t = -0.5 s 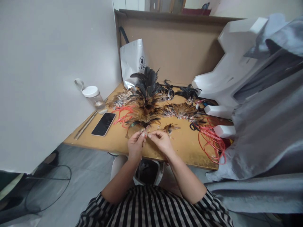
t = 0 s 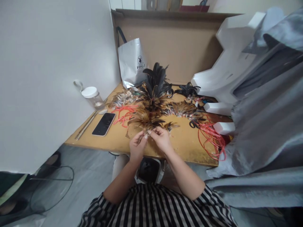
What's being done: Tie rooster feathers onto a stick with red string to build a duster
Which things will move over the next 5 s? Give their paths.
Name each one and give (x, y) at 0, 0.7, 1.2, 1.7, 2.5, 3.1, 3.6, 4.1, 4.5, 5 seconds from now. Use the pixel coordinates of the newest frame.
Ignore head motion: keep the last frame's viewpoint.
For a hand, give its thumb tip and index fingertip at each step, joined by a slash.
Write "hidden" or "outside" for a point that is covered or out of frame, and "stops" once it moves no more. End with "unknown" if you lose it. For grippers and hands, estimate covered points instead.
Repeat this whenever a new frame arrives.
feather duster on a stick: (151, 109) (151, 110) (152, 111) (155, 117) (156, 151) (109, 102) (149, 111) (158, 116) stops
red binding string: hidden hidden hidden (144, 140) (143, 139) (170, 148) (164, 150) (159, 167) (153, 152) (147, 138)
left hand: (147, 136)/(145, 132) (148, 139)/(146, 132) (146, 139)/(145, 132) (143, 137)/(146, 131) (129, 158)/(138, 154) (106, 127)/(106, 128) (138, 137)/(138, 137) (147, 142)/(147, 143) (147, 145)/(145, 144) (148, 143)/(147, 140)
right hand: (148, 131)/(151, 135) (150, 133)/(152, 134) (150, 135)/(152, 128) (147, 143)/(143, 147) (152, 131)/(153, 132) (204, 170)/(202, 173) (174, 144)/(172, 136) (150, 141)/(150, 147) (148, 145)/(150, 153) (147, 141)/(149, 144)

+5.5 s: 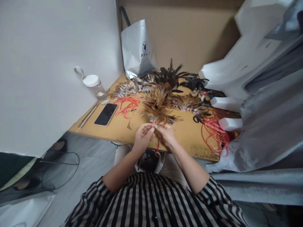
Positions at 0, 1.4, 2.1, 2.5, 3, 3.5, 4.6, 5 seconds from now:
feather duster on a stick: (160, 104) (156, 95) (150, 94) (160, 68) (168, 73) (167, 75) (170, 86) (169, 86)
red binding string: (158, 146) (162, 138) (159, 135) (159, 124) (161, 113) (161, 118) (163, 127) (166, 127)
small brown feather tuft: (171, 121) (171, 121) (169, 99) (168, 98) (169, 103) (172, 104) (169, 98) (181, 94)
left hand: (154, 128)/(152, 126) (150, 116)/(150, 115) (148, 113)/(148, 112) (157, 93)/(156, 94) (156, 95)/(156, 93) (157, 95)/(157, 95) (161, 102)/(162, 103) (162, 105)/(163, 104)
right hand: (154, 125)/(155, 128) (178, 120)/(180, 126) (167, 104)/(170, 106) (172, 102)/(171, 102) (166, 105)/(164, 109) (167, 104)/(165, 104) (167, 103)/(167, 105) (177, 101)/(178, 103)

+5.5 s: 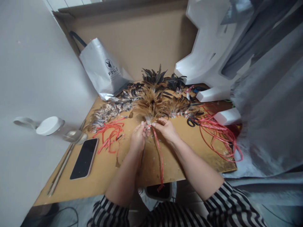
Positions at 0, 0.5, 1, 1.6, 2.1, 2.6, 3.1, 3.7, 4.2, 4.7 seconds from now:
feather duster on a stick: (151, 102) (151, 102) (149, 101) (151, 100) (151, 97) (163, 102) (164, 104) (162, 105) (166, 108) (165, 112)
red binding string: (160, 154) (160, 154) (158, 156) (164, 162) (161, 163) (162, 161) (164, 163) stops
left hand: (145, 121)/(149, 124) (151, 125)/(152, 126) (150, 125)/(150, 124) (149, 125)/(149, 122) (146, 124)/(147, 120) (150, 128)/(152, 118) (152, 129)/(153, 122) (151, 130)/(151, 124) (151, 134)/(154, 126) (152, 137)/(157, 129)
right hand: (151, 124)/(153, 124) (152, 124)/(152, 123) (150, 127)/(149, 124) (150, 125)/(149, 127) (147, 126)/(145, 127) (151, 124)/(150, 127) (152, 125)/(150, 127) (152, 126)/(150, 129) (152, 124)/(156, 131) (153, 125)/(157, 130)

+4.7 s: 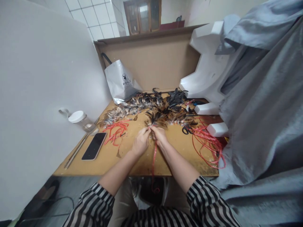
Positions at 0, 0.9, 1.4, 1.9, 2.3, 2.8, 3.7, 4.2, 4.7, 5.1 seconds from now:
feather duster on a stick: (161, 117) (155, 113) (155, 112) (157, 114) (160, 112) (149, 109) (148, 113) (139, 112) stops
red binding string: (154, 159) (155, 158) (154, 157) (152, 158) (153, 156) (154, 156) (156, 155) (167, 146) (160, 152) (160, 151)
left hand: (148, 135)/(153, 130) (147, 128)/(147, 134) (146, 129)/(148, 131) (146, 130)/(146, 130) (149, 130)/(149, 128) (145, 129)/(145, 134) (146, 129)/(146, 130) (140, 129)/(141, 128) stops
right hand: (150, 126)/(153, 131) (146, 127)/(146, 131) (147, 128)/(148, 129) (148, 127)/(150, 130) (149, 126)/(151, 128) (145, 129)/(147, 132) (147, 130)/(148, 133) (167, 122)/(166, 123) (170, 122)/(172, 122) (168, 117)/(169, 120)

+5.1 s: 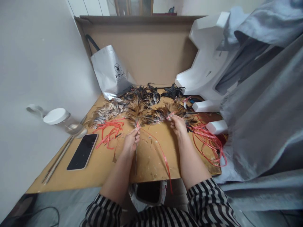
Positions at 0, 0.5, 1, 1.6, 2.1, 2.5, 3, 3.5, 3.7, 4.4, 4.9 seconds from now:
feather duster on a stick: (138, 110) (139, 112) (143, 111) (137, 108) (133, 106) (137, 108) (143, 108) (148, 115) (155, 124) (148, 163) (109, 128)
red binding string: (162, 153) (164, 156) (163, 158) (156, 158) (158, 160) (159, 154) (159, 162) (162, 165) (168, 168) (164, 157) (177, 164)
small brown feather tuft: (170, 111) (146, 121) (144, 122) (141, 119) hidden hidden hidden hidden hidden hidden hidden
small brown feather tuft: (174, 112) (150, 141) (148, 141) (148, 141) (153, 130) (158, 129) (164, 128) stops
left hand: (139, 129)/(140, 128) (140, 128)/(140, 129) (141, 126)/(143, 131) (140, 128)/(139, 129) (137, 128)/(134, 129) (139, 128)/(139, 128) (142, 128)/(142, 132) (138, 136)/(140, 136) (137, 146)/(137, 143) (114, 178)/(124, 176) (89, 168)/(90, 172)
right hand: (170, 116)/(171, 119) (148, 129)/(148, 129) (143, 130)/(145, 129) (146, 127)/(147, 127) (157, 131)/(156, 132) (146, 128)/(146, 126) (146, 131)/(143, 132) (144, 139)/(143, 142) (145, 145)/(147, 149) (140, 141)/(144, 140) (187, 169)/(186, 171)

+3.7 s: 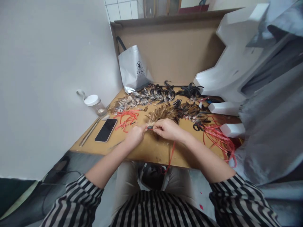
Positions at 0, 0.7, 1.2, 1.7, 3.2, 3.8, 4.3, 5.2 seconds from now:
feather duster on a stick: (166, 115) (156, 139) (130, 109) (158, 117) (160, 123) (166, 122) (161, 120) (142, 110)
red binding string: (172, 151) (170, 140) (181, 150) (190, 151) (184, 164) (184, 164) (189, 167) (169, 157)
left hand: (148, 131)/(148, 128) (130, 144)/(137, 144) (115, 133)/(114, 137) (149, 144)/(148, 150) (150, 152)/(150, 146) (151, 152)/(153, 148) (154, 149)/(156, 148) (146, 132)/(145, 133)
right hand: (155, 130)/(156, 134) (152, 123)/(155, 124) (189, 154)/(188, 157) (156, 155)/(153, 145) (151, 151)/(151, 152) (152, 149)/(156, 155) (157, 149)/(156, 153) (173, 131)/(174, 132)

